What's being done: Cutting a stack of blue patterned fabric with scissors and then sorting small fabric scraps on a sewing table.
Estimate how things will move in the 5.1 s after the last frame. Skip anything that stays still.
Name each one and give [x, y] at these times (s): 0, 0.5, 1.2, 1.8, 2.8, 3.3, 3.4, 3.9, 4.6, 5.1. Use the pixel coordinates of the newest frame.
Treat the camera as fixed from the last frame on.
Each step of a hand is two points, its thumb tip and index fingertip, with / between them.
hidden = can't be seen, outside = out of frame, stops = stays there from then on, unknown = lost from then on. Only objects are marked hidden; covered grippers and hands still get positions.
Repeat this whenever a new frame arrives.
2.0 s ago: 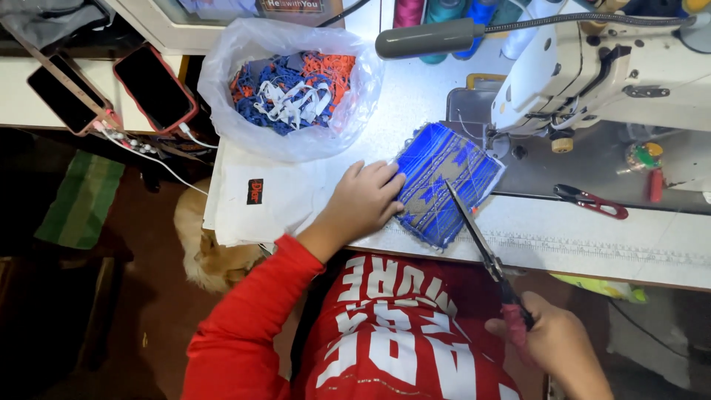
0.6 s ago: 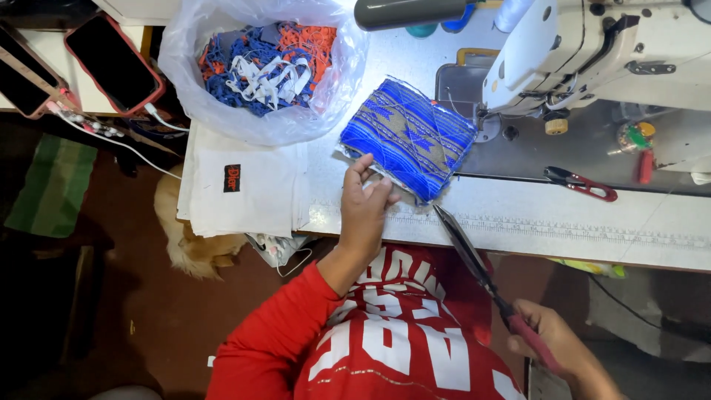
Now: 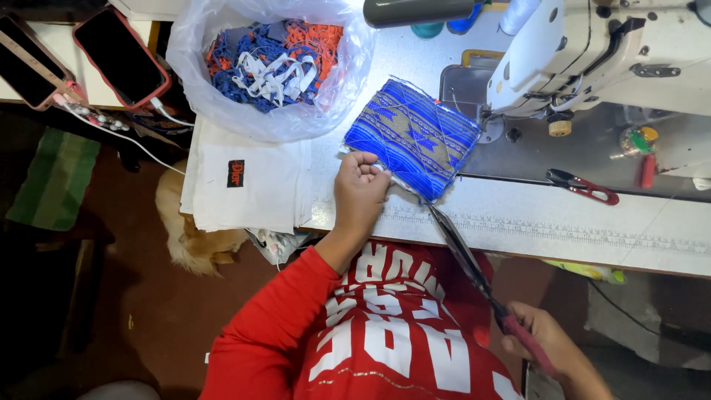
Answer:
blue patterned quilted fabric stack: [412, 139] [410, 133] [411, 139] [411, 139] [411, 139] [411, 139] [411, 139] [411, 139] [411, 141] [408, 164]
large scissors with pink and black handles: [491, 299] [524, 289] [516, 284] [506, 284] [498, 284] [497, 286] [496, 285] [487, 290] [492, 296] [476, 310]
left hand: [387, 171]/[378, 161] [450, 217]/[448, 183] [407, 254]/[399, 201] [344, 196]/[346, 178] [322, 188]/[340, 189] [338, 173]/[344, 162] [356, 203]/[352, 198] [273, 116]/[287, 104] [404, 180]/[393, 172] [403, 233]/[384, 214]
right hand: [499, 339]/[518, 335] [524, 331]/[547, 332] [519, 333]/[547, 333] [512, 334]/[538, 331] [501, 330]/[523, 331] [500, 337]/[521, 332] [498, 333]/[522, 333] [491, 341]/[502, 340] [505, 348]/[519, 342] [503, 361]/[493, 348]

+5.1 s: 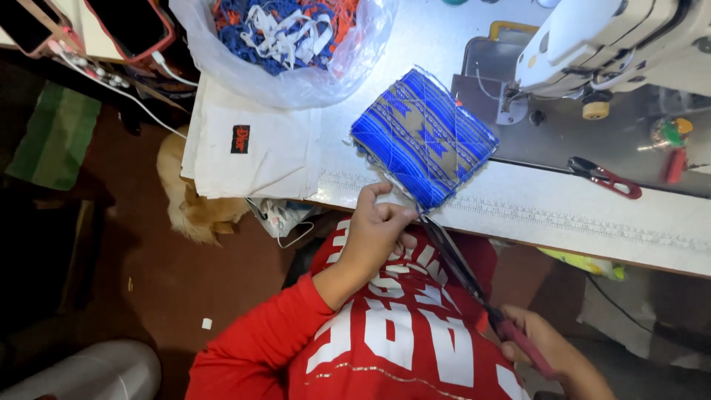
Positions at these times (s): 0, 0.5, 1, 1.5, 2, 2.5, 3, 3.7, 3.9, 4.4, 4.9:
large scissors with pink and black handles: [479, 296] [493, 302] [489, 291] [478, 289] [467, 274] [465, 272] [463, 269] [452, 249] [446, 242] stops
left hand: [412, 211]/[394, 190] [420, 202]/[418, 212] [421, 210]/[425, 215] [418, 221]/[416, 228] [417, 223]/[413, 232] [415, 224]/[414, 231] [412, 228]/[409, 238] stops
right hand: [503, 347]/[492, 334] [516, 352]/[514, 342] [508, 336]/[512, 329] [495, 339]/[500, 325] [475, 328]/[482, 310] [472, 326]/[489, 318] [467, 317]/[493, 317] [465, 300]/[487, 292] [456, 292]/[478, 285] [456, 290]/[486, 284] [451, 288]/[485, 286]

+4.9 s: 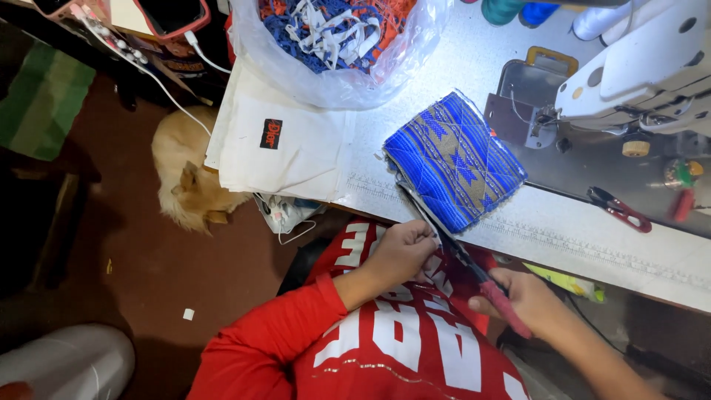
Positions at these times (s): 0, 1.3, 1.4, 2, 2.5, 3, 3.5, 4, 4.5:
large scissors with pink and black handles: [464, 258] [479, 282] [480, 282] [475, 276] [465, 260] [469, 269] [467, 257] [469, 258] [464, 246]
left hand: [437, 241]/[431, 250] [409, 160]/[393, 149] [407, 156]/[398, 153] [392, 179]/[383, 159] [394, 177]/[378, 155] [399, 167]/[390, 136] [397, 179]/[394, 153] [393, 178]/[392, 155] [387, 174]/[381, 155]
right hand: [467, 303]/[502, 304] [482, 340]/[505, 333] [486, 342]/[508, 336] [492, 326]/[490, 314] [483, 311]/[503, 301] [495, 317]/[503, 310] [486, 309]/[502, 302] [487, 310]/[506, 302] [478, 291]/[500, 287]

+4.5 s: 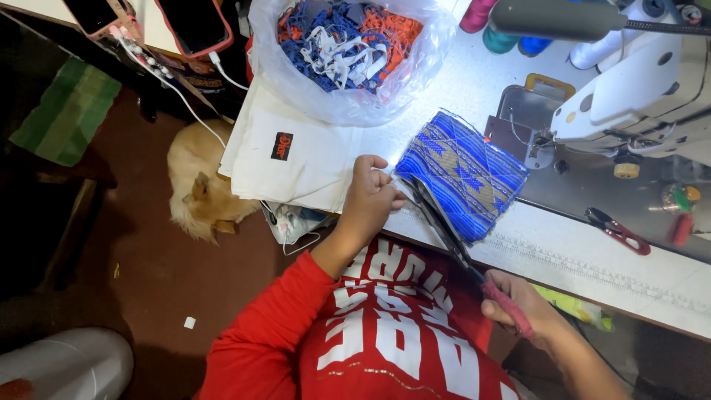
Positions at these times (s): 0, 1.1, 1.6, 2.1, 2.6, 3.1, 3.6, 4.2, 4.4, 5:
blue patterned quilted fabric stack: [462, 176] [449, 194] [519, 198] [517, 192] [508, 188] [507, 180] [505, 172] stops
large scissors with pink and black handles: [464, 261] [529, 329] [529, 347] [511, 359] [524, 346] [511, 327] [511, 316] stops
left hand: [390, 187]/[386, 169] [414, 255]/[417, 273] [498, 272]/[501, 262] [493, 265]/[507, 231] [500, 241]/[507, 229] [495, 231]/[502, 227] [496, 227]/[499, 224] [493, 223]/[498, 223] [489, 220]/[498, 221] [491, 220]/[489, 221]
right hand: [477, 306]/[499, 303] [541, 381]/[543, 374] outside/[528, 390] [518, 394]/[508, 393] [521, 397]/[513, 381] [510, 385]/[522, 385] [513, 356]/[526, 370] [497, 367]/[522, 376] [494, 366]/[525, 377] [501, 361]/[512, 370]

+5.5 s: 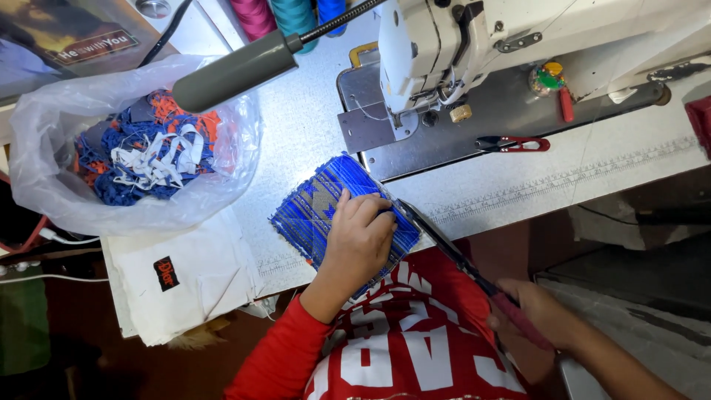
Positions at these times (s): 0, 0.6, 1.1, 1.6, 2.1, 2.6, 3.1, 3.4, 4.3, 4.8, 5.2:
blue patterned quilted fabric stack: [336, 216] [335, 236] [351, 253] [351, 253] [366, 270] [378, 261] [397, 279] [408, 278] [420, 322] [427, 333] [433, 338]
large scissors with pink and black handles: [469, 271] [474, 263] [519, 257] [519, 242] [570, 222] [509, 142] [485, 134] [490, 147] stops
left hand: [392, 223]/[392, 222] [384, 227]/[380, 228] [423, 213]/[427, 199] [292, 159]/[294, 137] [296, 207]/[297, 191] [355, 216]/[306, 169] [343, 211]/[333, 197] [335, 214]/[321, 200] [342, 247]/[324, 236] [343, 252]/[327, 240] [349, 256]/[333, 246]
right hand: [488, 316]/[498, 317] [485, 307]/[507, 305] [537, 311]/[551, 303] [518, 283]/[556, 284] [558, 279]/[597, 280] [511, 182]/[525, 166] [473, 176]/[491, 153] [436, 244]/[441, 197] [451, 268]/[452, 255] [461, 286]/[461, 282] [460, 291]/[456, 280]

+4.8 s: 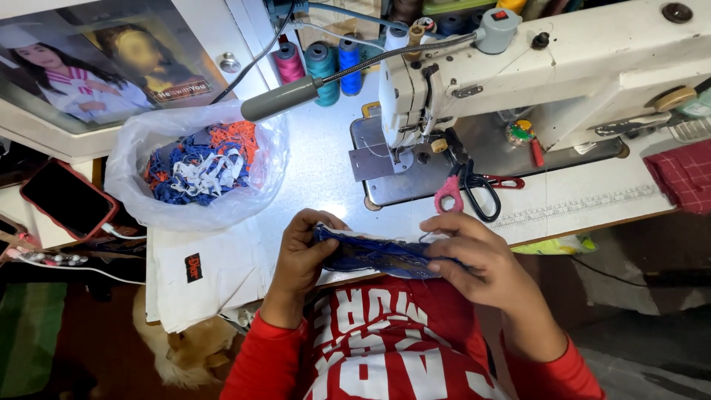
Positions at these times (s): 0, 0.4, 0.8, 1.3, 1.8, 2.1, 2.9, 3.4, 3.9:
blue patterned quilted fabric stack: [382, 254] [385, 255] [390, 254] [391, 252] [390, 250] [391, 250] [389, 249] [374, 248] [375, 234]
left hand: [338, 239]/[326, 230] [342, 241]/[330, 233] [344, 243]/[332, 234] [341, 241]/[328, 234] [340, 238]/[328, 229] [341, 240]/[328, 231] [349, 235]/[339, 225] [356, 218]/[348, 209] [351, 221]/[344, 198]
right hand: [426, 260]/[425, 256] [423, 262]/[420, 251] [427, 263]/[430, 235] [430, 264]/[434, 230] [433, 262]/[439, 235] [432, 260]/[439, 244] [421, 240]/[420, 223] [405, 238]/[401, 203] [405, 215]/[398, 199]

